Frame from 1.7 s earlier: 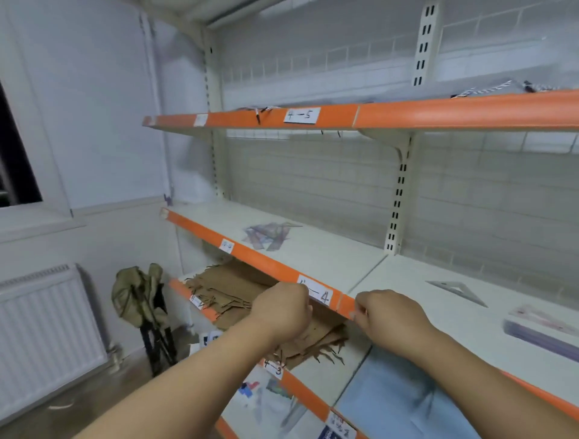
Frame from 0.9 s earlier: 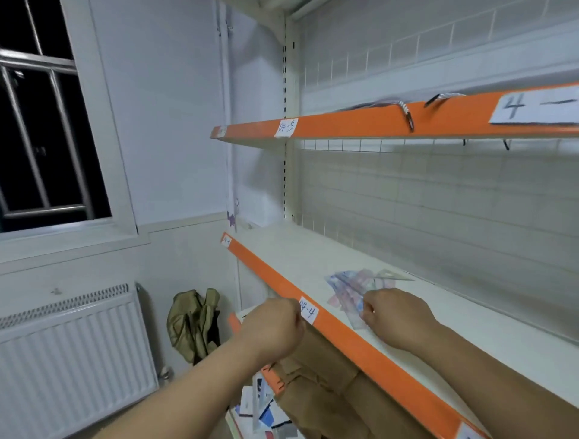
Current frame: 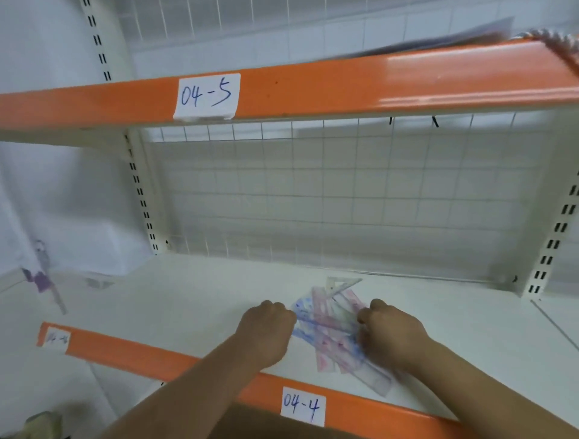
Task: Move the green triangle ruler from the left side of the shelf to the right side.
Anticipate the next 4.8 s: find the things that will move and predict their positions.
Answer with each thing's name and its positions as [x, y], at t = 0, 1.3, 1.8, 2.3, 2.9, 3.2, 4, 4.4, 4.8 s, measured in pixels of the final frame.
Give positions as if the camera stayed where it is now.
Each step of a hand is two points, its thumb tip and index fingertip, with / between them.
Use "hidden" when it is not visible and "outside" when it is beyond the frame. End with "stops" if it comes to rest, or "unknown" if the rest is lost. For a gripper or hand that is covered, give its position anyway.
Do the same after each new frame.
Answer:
transparent purple-tinted ruler: [326, 324] [330, 310] [346, 328] [467, 359] outside outside outside outside outside
left hand: [282, 321]/[285, 316] [305, 316]/[305, 293] [305, 328]/[309, 311] [390, 344]/[385, 351] outside outside outside outside outside
right hand: [357, 328]/[360, 321] [351, 310]/[345, 290] [385, 328]/[376, 316] [511, 364]/[498, 338] outside outside outside outside outside

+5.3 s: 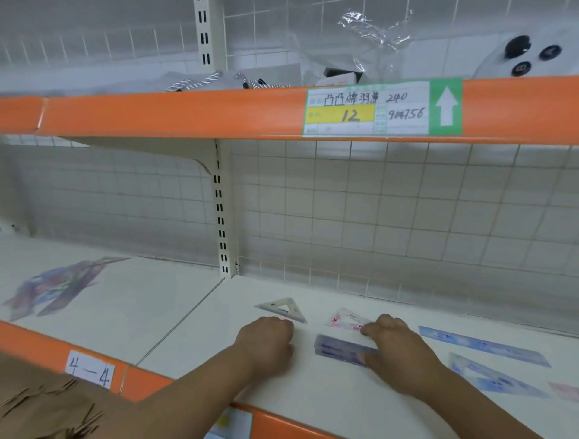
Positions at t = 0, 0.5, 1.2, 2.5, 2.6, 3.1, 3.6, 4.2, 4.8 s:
transparent purple-tinted ruler: [349, 350] [393, 358] stops
pink patterned ruler: hidden hidden hidden [51, 278] [46, 276] [53, 281] [55, 265] [37, 273] [46, 254]
left hand: [288, 336]/[285, 331] [206, 346]/[201, 349] outside [1, 274]/[2, 276] [4, 274]/[4, 277] [13, 285]/[20, 284] [8, 282]/[19, 273] [15, 270]/[22, 254] [22, 271]/[21, 265]
right hand: [358, 345]/[356, 327] [253, 343]/[260, 338] outside [48, 274]/[67, 272] [45, 277]/[54, 279] [46, 280]/[60, 280] [80, 261]/[57, 262] [48, 269]/[33, 271] [45, 260]/[34, 263]

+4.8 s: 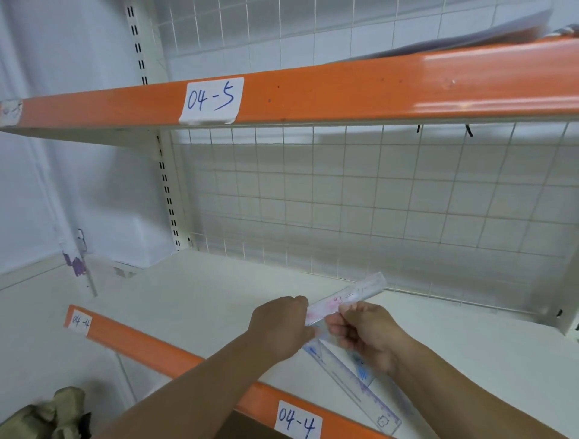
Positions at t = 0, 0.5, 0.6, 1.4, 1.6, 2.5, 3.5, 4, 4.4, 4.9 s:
pink patterned ruler: [342, 300] [320, 323] [319, 325] [378, 354] [416, 374] outside hidden hidden hidden hidden
left hand: [316, 325]/[300, 311] [292, 326]/[290, 320] [296, 328]/[292, 318] [333, 348]/[332, 335] [341, 347]/[357, 340] outside outside outside outside outside
right hand: [338, 308]/[331, 313] [338, 327]/[334, 309] [341, 328]/[338, 316] [436, 369]/[427, 348] [477, 391]/[467, 366] outside unknown

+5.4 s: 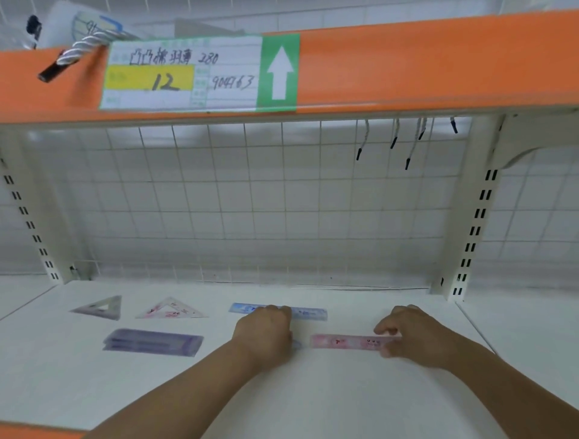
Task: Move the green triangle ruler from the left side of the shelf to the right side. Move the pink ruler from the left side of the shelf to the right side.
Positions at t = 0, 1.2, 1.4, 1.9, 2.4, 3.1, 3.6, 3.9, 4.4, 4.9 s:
pink patterned ruler: [353, 342] [318, 346] stops
left hand: [294, 329]/[285, 313] [124, 357]/[131, 338] [6, 379]/[15, 366] outside outside outside outside outside outside outside
right hand: [374, 345]/[367, 328] [164, 339]/[174, 338] [38, 363]/[64, 360] outside outside outside outside outside outside outside

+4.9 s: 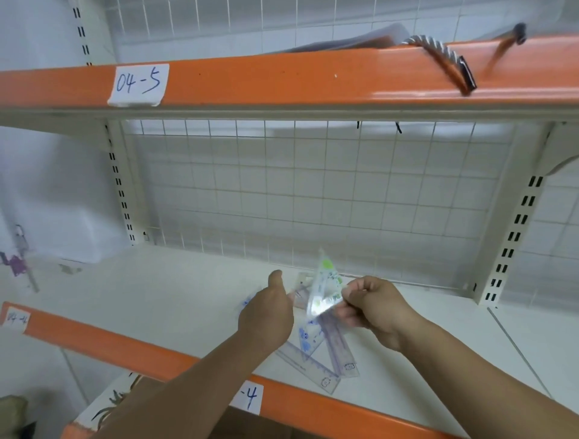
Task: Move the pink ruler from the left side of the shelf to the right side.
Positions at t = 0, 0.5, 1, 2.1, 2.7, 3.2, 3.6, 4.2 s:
green patterned triangle ruler: [325, 288] [318, 289] [334, 317] [390, 319] [538, 373] outside outside outside
left hand: [288, 289]/[280, 267] [308, 303]/[294, 279] [319, 310]/[316, 301] [370, 334]/[356, 311] [526, 382]/[497, 344] outside outside outside
right hand: [342, 292]/[343, 295] [339, 297]/[336, 295] [348, 292]/[337, 294] [411, 331]/[398, 283] outside/[552, 331] outside outside outside

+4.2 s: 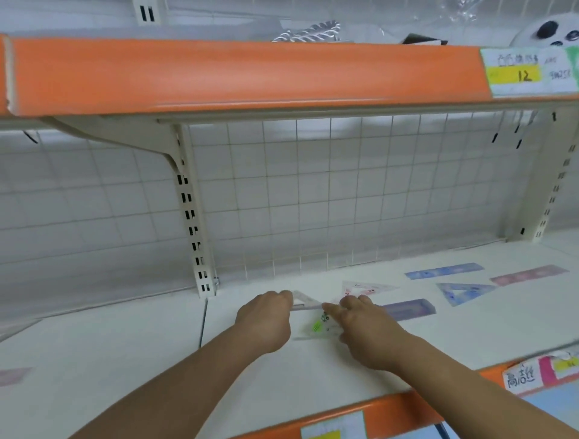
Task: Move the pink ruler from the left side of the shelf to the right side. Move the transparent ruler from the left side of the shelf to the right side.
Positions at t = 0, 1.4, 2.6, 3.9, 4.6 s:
green patterned triangle ruler: [318, 326] [291, 338] hidden hidden hidden
pink patterned ruler: [13, 377] [13, 377] [13, 377] outside outside
left hand: [273, 313]/[286, 302] [257, 329]/[250, 319] outside outside outside
right hand: [344, 328]/[322, 298] [293, 328]/[279, 317] outside outside outside

